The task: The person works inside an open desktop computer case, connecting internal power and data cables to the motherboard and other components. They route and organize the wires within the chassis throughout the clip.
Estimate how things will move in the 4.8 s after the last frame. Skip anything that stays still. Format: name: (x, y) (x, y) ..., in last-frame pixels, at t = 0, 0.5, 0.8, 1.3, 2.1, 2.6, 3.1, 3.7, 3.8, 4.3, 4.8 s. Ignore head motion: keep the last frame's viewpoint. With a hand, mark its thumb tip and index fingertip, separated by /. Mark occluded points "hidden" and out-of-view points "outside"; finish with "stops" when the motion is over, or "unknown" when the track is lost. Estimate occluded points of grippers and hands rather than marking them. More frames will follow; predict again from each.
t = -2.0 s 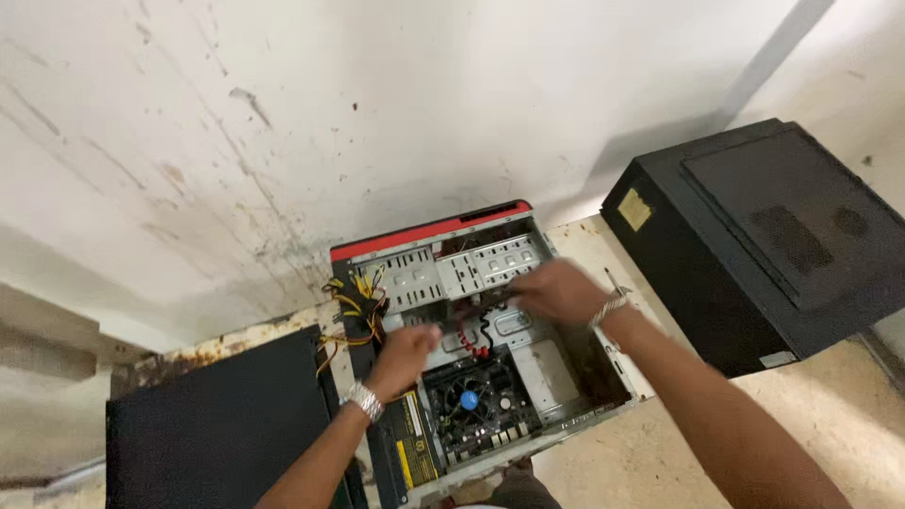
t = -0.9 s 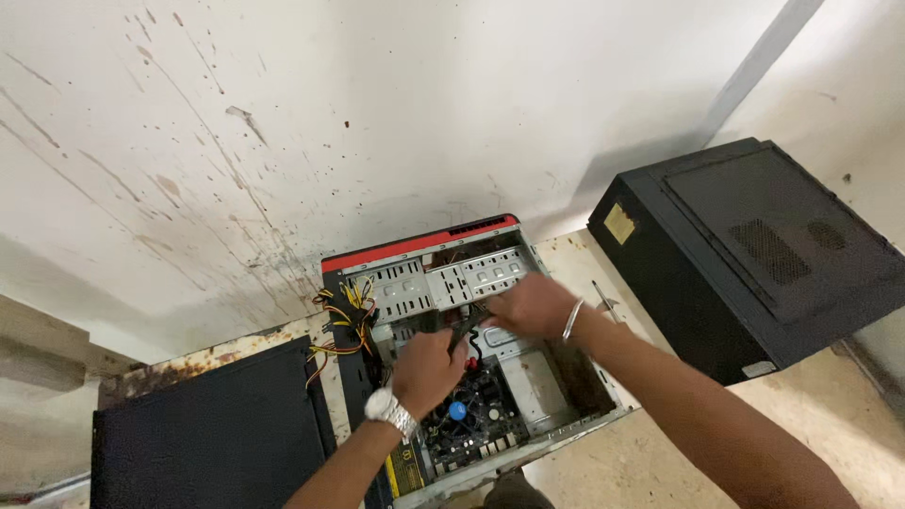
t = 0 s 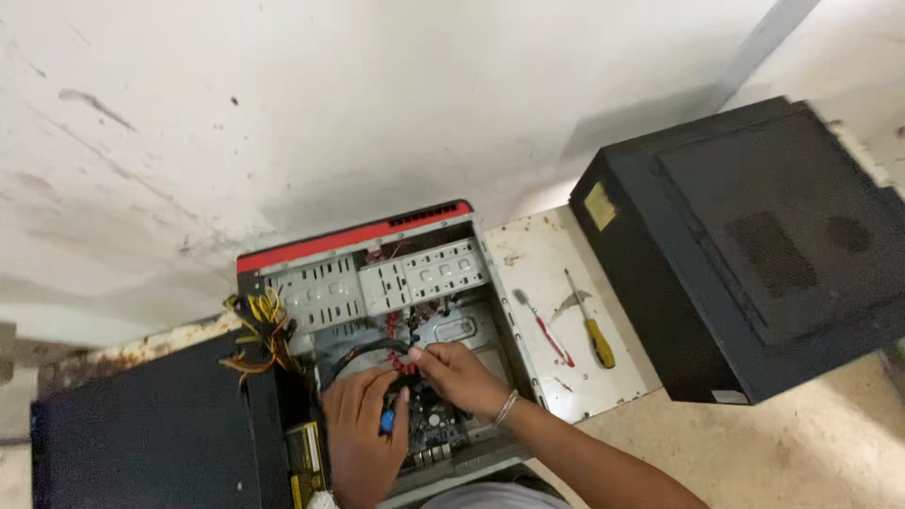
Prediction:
black-sleeved motherboard power cable: (379, 345) (409, 379) (396, 354) (424, 358) (355, 320) (394, 345) (380, 329) (356, 346) (371, 339) (387, 331) (369, 357)
left hand: (407, 389)/(394, 370) (377, 385)/(382, 370) (364, 348)/(372, 327) (417, 346)/(431, 342) (326, 372)/(343, 392) (351, 372)/(344, 379) (400, 357)/(399, 366) (354, 349)/(356, 328) (360, 342)/(363, 325) (360, 338)/(377, 311) (355, 362)/(354, 335)
right hand: (412, 352)/(439, 375) (473, 385)/(441, 361) (469, 380)/(446, 357) (465, 413)/(459, 416) (399, 394)/(405, 384) (486, 410)/(476, 407) (419, 342)/(393, 296) (415, 396)/(413, 388) (416, 407)/(416, 391) (396, 415)/(401, 405) (381, 408)/(378, 410)

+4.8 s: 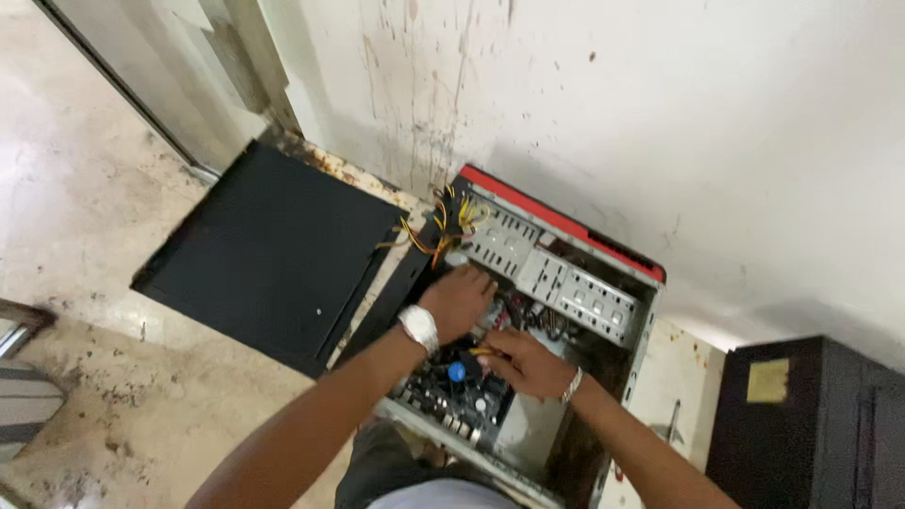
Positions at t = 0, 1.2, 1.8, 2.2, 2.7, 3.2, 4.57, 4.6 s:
black-sleeved motherboard power cable: (498, 311) (469, 281) (469, 281) (472, 280) stops
left hand: (478, 305)/(492, 286) (417, 316)/(434, 301) (410, 316)/(425, 300) (416, 320)/(427, 304) (415, 317)/(427, 303) (415, 312)/(425, 301) stops
right hand: (484, 355)/(479, 355) (458, 313)/(465, 320) (462, 321)/(464, 323) (457, 318)/(465, 322) (461, 322)/(471, 328) stops

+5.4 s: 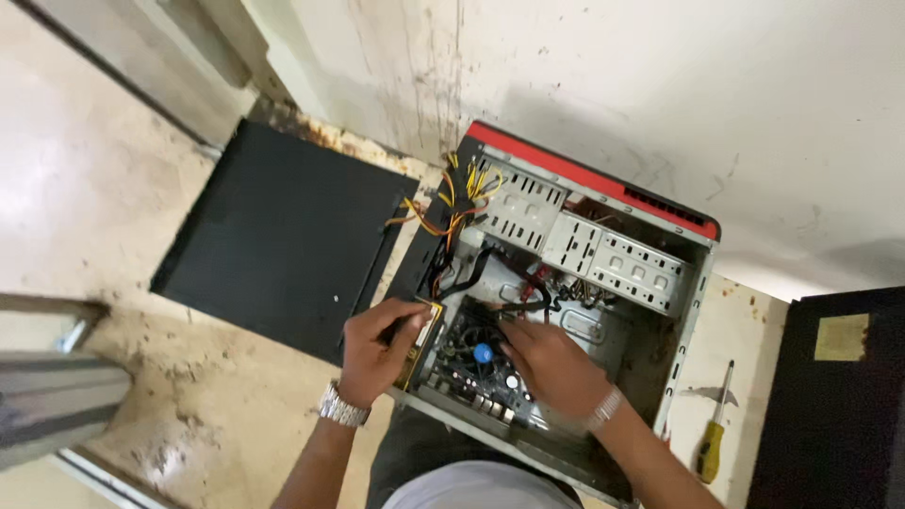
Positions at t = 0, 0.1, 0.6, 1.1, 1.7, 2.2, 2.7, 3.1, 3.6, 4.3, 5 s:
bundle of yellow, red and black power wires: (455, 202) (455, 202) (455, 202) (448, 235) (470, 259) (449, 250) (461, 266) (452, 237) (434, 214) (462, 222) (449, 217)
left hand: (416, 316)/(425, 307) (396, 307)/(403, 300) (450, 252)/(409, 178) (446, 319)/(441, 330) (466, 285)/(428, 292) (454, 284)/(454, 291) (425, 348)/(459, 302) (463, 280)/(435, 278) (452, 280)/(433, 268) (474, 239)/(451, 260) (462, 238)/(449, 243)
right hand: (506, 349)/(498, 327) (533, 374)/(527, 347) (579, 445)/(580, 420) (453, 280)/(448, 302) (488, 318)/(473, 297) (485, 310)/(487, 330) (546, 300)/(541, 293) (513, 317)/(513, 303) (518, 289)/(516, 294) (475, 328)/(476, 316) (479, 371)/(486, 339)

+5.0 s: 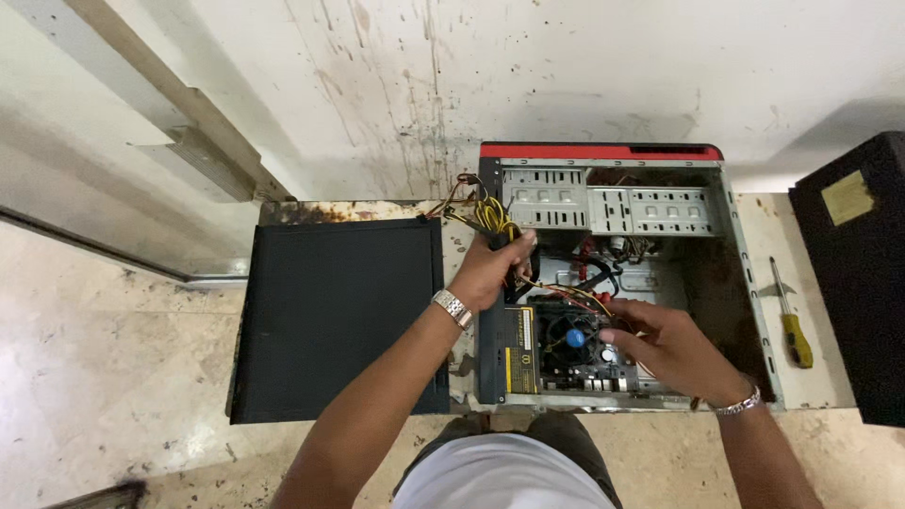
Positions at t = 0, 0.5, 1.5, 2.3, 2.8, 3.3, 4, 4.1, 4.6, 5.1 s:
bundle of yellow, red and black power wires: (496, 229) (516, 224) (502, 237) (513, 255) (509, 248) (521, 254) (510, 256) (511, 251) (498, 247) (523, 250)
left hand: (533, 234)/(519, 246) (546, 241)/(518, 242) (543, 250)/(523, 263) (543, 290)/(522, 246) (520, 281)/(510, 267) (561, 279)/(541, 273) (545, 255)/(523, 250) (539, 258)/(527, 257) (526, 258)/(510, 257) (539, 270)/(529, 282)
right hand: (607, 337)/(595, 309) (517, 371)/(530, 385) (537, 293)/(530, 277) (555, 283)/(565, 248) (556, 276)/(562, 255) (574, 285)/(563, 279) (566, 265)/(556, 264) (560, 267)/(549, 261) (540, 295)/(536, 276) (565, 305)/(558, 305)

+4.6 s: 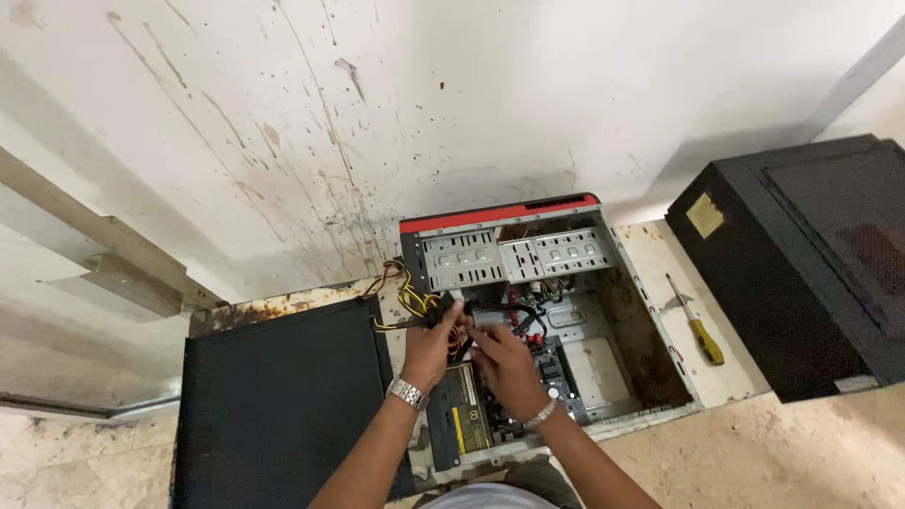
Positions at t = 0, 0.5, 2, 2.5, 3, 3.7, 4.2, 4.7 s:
bundle of yellow, red and black power wires: (428, 307) (450, 305) (473, 304) (461, 289) (453, 294) (456, 286) (474, 294) (480, 294)
left hand: (456, 312)/(445, 314) (471, 321)/(465, 334) (494, 319)/(472, 302) (491, 304)/(456, 289) (463, 295)/(455, 298) (464, 280)/(460, 292) (528, 312)/(502, 312) (513, 305)/(499, 319)
right hand: (472, 344)/(465, 327) (491, 347)/(487, 349) (510, 316)/(470, 293) (488, 293)/(481, 263) (492, 292)/(490, 273) (481, 319)/(485, 294) (498, 314)/(505, 301) (498, 315)/(490, 302)

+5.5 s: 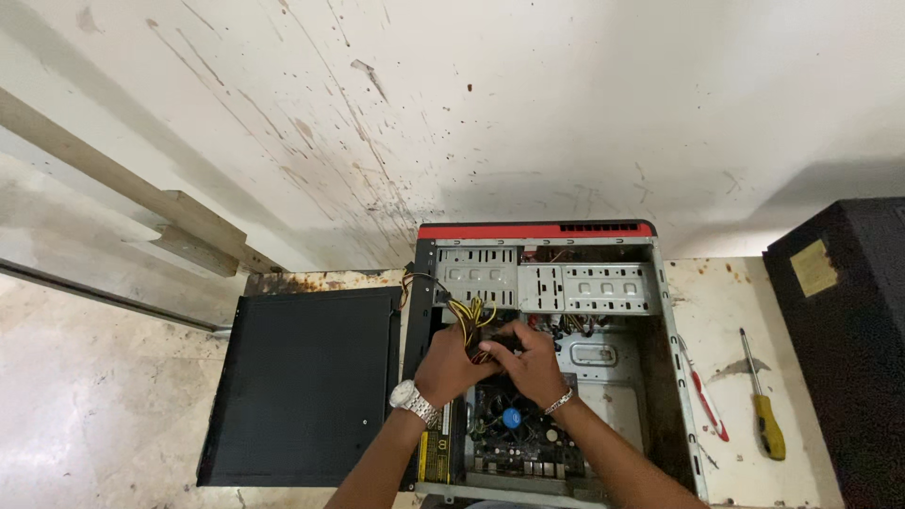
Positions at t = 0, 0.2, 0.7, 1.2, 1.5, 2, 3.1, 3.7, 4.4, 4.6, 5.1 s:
bundle of yellow, red and black power wires: (475, 327) (481, 328) (474, 342) (451, 365) (463, 379) (452, 374) (429, 326) (477, 328) (502, 354) (494, 371) (447, 330)
left hand: (496, 352)/(478, 316) (493, 353)/(481, 328) (485, 374)/(475, 358) (466, 388)/(466, 358) (472, 394)/(473, 355) (472, 387)/(470, 352) (453, 338)/(452, 356) (504, 343)/(472, 353) (502, 387)/(492, 372) (483, 387)/(468, 386) (468, 346)/(455, 347)
right hand: (489, 342)/(494, 341) (491, 340)/(498, 341) (521, 324)/(506, 311) (419, 321)/(430, 312) (443, 321)/(445, 321) (344, 263)/(334, 257) (554, 400)/(553, 395) (548, 366)/(570, 374) (498, 319)/(506, 328) (485, 297)/(498, 299) (493, 358)/(519, 368)

